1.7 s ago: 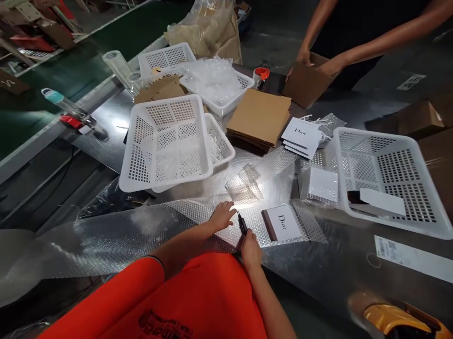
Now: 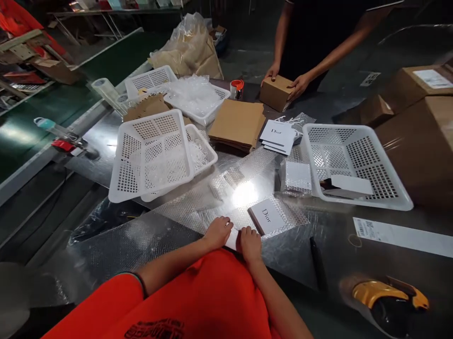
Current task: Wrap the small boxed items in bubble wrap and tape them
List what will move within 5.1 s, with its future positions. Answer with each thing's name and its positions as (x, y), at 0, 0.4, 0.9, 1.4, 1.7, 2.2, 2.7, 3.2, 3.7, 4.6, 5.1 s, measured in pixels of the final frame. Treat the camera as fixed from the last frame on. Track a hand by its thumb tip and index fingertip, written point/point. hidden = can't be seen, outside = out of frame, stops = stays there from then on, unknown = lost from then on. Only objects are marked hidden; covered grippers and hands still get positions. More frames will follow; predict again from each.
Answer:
small white Dior box: (268, 217) (271, 215) (267, 228) (268, 232) (267, 235) (266, 238) (262, 233) (259, 229) (267, 233) (260, 221) (261, 227)
yellow tape dispenser: (386, 300) (386, 300) (386, 300) (386, 300) (386, 300) (386, 300) (386, 300) (386, 300) (389, 300) (277, 237) (276, 240)
small bubble wrap piece: (262, 221) (278, 216) (275, 225) (273, 225) (272, 231) (268, 238) (265, 234) (263, 228) (272, 233) (260, 221) (261, 227)
left hand: (228, 228)/(232, 225) (263, 219)/(262, 218) (269, 225)/(266, 221) (265, 228)/(271, 219) (264, 231)/(271, 222) (263, 229)/(276, 216) (263, 229)/(264, 226) (258, 241)/(264, 227) (259, 241)/(264, 229) (260, 238)/(263, 231) (260, 241)/(267, 213)
right hand: (246, 234)/(243, 234) (266, 224)/(265, 223) (275, 228)/(271, 226) (288, 209)/(291, 202) (286, 211)/(281, 209) (279, 231)/(271, 227) (263, 241)/(264, 229) (266, 239)/(264, 229) (370, 287)/(388, 304) (281, 240)/(275, 250) (280, 242)/(274, 250)

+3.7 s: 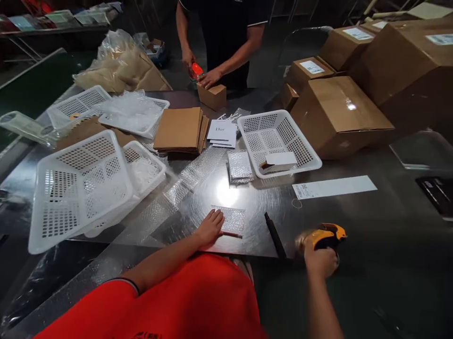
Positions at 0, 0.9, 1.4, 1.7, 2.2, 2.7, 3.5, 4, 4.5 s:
small white Dior box: (229, 222) (221, 214) (223, 219) (223, 219) (229, 214) (226, 195) (218, 214) (225, 212) (224, 221)
yellow tape dispenser: (322, 240) (229, 223) (229, 226) (229, 230) (226, 252) (232, 216) (224, 220) (227, 250) (236, 246)
small bubble wrap piece: (230, 221) (220, 214) (221, 219) (222, 219) (229, 214) (225, 194) (217, 214) (226, 212) (224, 221)
left hand: (222, 232)/(225, 220) (222, 229)/(223, 222) (222, 232)/(224, 204) (222, 233)/(224, 206) (221, 226)/(220, 208) (222, 199)/(226, 186) (219, 228)/(219, 203) (216, 227)/(219, 197) (218, 238)/(216, 212)
right hand: (307, 235)/(322, 243) (228, 225)/(230, 235) (229, 227)/(229, 236) (230, 232)/(229, 241) (227, 259)/(225, 267) (233, 215)/(232, 226) (226, 220)/(226, 230) (230, 250)/(227, 262) (238, 232)/(244, 242)

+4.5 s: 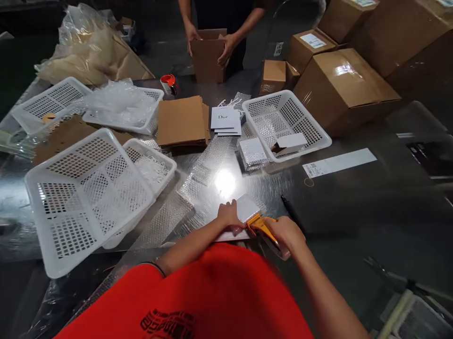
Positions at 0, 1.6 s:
small white Dior box: (245, 210) (264, 232)
yellow tape dispenser: (265, 232) (311, 263)
small bubble wrap piece: (246, 210) (265, 232)
left hand: (244, 227)/(235, 203) (260, 248)/(254, 227)
right hand: (268, 219)/(273, 227) (298, 265)/(301, 274)

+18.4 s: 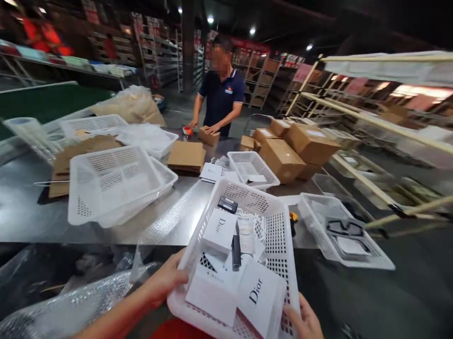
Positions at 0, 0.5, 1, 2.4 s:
white plastic basket of Dior items: (239, 259) (228, 236) (235, 225) (253, 227)
left hand: (188, 282)/(205, 255) (207, 257)/(208, 244) (219, 251)/(220, 246) (204, 226)/(202, 229)
right hand: (277, 290)/(274, 282) (257, 241)/(255, 240) (257, 223)/(259, 221) (245, 212)/(242, 212)

